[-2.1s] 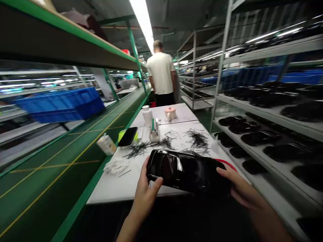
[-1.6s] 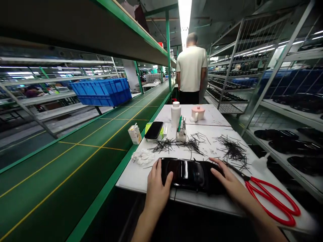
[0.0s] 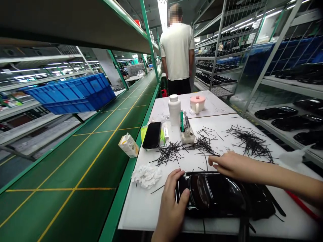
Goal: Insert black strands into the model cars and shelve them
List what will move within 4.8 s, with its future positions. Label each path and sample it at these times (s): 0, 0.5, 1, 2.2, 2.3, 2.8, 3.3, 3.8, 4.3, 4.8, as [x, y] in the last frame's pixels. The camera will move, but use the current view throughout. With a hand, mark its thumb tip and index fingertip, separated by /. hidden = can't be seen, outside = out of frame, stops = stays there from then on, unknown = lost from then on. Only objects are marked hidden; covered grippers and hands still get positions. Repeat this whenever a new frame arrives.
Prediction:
black model car: [222, 196] [220, 193] [217, 193] [214, 188] [216, 189] [214, 188] [216, 188] [214, 188] stops
black tweezers: [275, 201] [275, 201] [275, 201] [275, 201] [279, 191] [290, 202] [270, 215] [255, 200] [271, 182] [285, 182]
thin black strand: [204, 226] [204, 226] [204, 226] [204, 226] [204, 226] [204, 226] [204, 226] [204, 226] [215, 218] [211, 218]
left hand: [186, 188]/[185, 173] [187, 187]/[184, 172] [187, 185]/[183, 172] [179, 168]/[181, 162] [178, 169]/[180, 163] [180, 171]/[181, 163] [181, 171]/[182, 163] [181, 173]/[182, 164] [204, 201]/[209, 194] [209, 197]/[217, 204]
right hand: [216, 165]/[213, 169] [216, 166]/[216, 172] [215, 165]/[212, 170] [275, 177]/[258, 184] [283, 181]/[264, 185] [256, 213]/[260, 205] [239, 215]/[238, 214] [235, 204]/[233, 210] [247, 200]/[247, 202] [256, 197]/[256, 199]

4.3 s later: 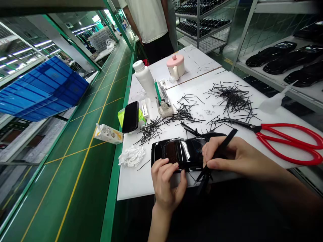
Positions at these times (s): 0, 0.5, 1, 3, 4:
black tweezers: [220, 149] [231, 147] [265, 122] [227, 141] [227, 141]
thin black strand: [192, 177] [190, 177] [193, 176] [203, 166] [210, 173]
left hand: [177, 170]/[177, 165] [182, 165]/[185, 172] [184, 167]/[185, 182] unknown
right hand: [206, 166]/[208, 166] [215, 161]/[216, 161] [242, 129]/[249, 137] [207, 165]/[209, 165] [208, 174]/[211, 179]

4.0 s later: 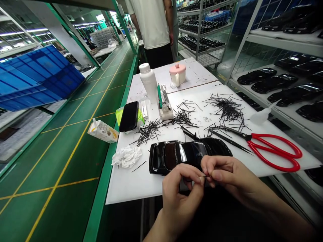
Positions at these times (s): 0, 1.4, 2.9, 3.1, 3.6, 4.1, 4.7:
left hand: [200, 179]/[200, 186] [203, 182]/[204, 190] [198, 179]/[200, 185] [197, 179]/[201, 185] [199, 181]/[203, 188] [202, 180]/[204, 183] [196, 177]/[200, 177]
right hand: [210, 174]/[211, 179] [206, 173]/[209, 182] [209, 175]/[201, 176] [208, 175]/[202, 178] [211, 176]/[206, 181] [211, 178]/[208, 183] [217, 179]/[214, 184]

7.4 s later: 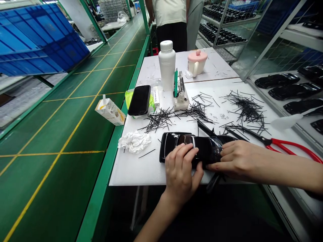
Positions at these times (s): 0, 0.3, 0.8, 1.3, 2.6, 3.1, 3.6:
red-handled scissors: [283, 147] [283, 147] [283, 147] [283, 147] hidden hidden [258, 178]
left hand: [197, 161]/[197, 150] [197, 161]/[198, 150] [197, 161]/[198, 151] [197, 163]/[199, 153] [200, 166]/[208, 175] [198, 162]/[197, 163] [198, 162]/[197, 163]

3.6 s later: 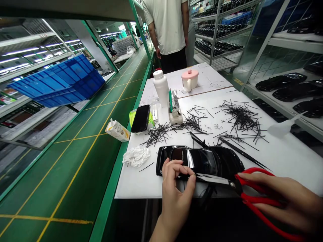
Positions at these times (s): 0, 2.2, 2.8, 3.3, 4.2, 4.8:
red-handled scissors: [255, 192] hidden [289, 167] stops
translucent glue bottle: [281, 128] [281, 128] [273, 128] [216, 189] [205, 194] [201, 194]
left hand: [189, 175]/[186, 175] [181, 176]/[184, 183] [181, 180]/[184, 187] [182, 182]/[185, 189] stops

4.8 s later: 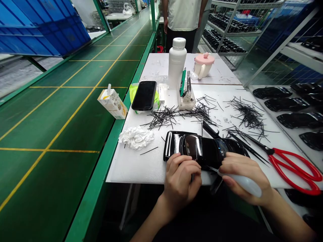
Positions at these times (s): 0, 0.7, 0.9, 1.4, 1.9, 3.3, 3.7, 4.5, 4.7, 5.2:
black model car: [205, 151] [205, 151] [205, 151] [209, 153] [215, 153] [211, 150] stops
black tweezers: [249, 149] [249, 149] [249, 149] [249, 149] [249, 149] [278, 160] [268, 160] [274, 174] [290, 165] [260, 174]
translucent glue bottle: [245, 184] [249, 184] [274, 182] [299, 127] [310, 132] stops
left hand: [195, 170]/[201, 176] [195, 169]/[201, 176] [194, 169]/[201, 176] [194, 168]/[200, 175] [208, 167]/[215, 175] [207, 167]/[211, 175] [207, 167]/[212, 175] [204, 164]/[203, 160] [203, 165]/[201, 160] [203, 163]/[202, 156]
right hand: [222, 175]/[221, 179] [223, 175]/[221, 178] [251, 174]/[238, 176] [279, 127]/[280, 120] unknown

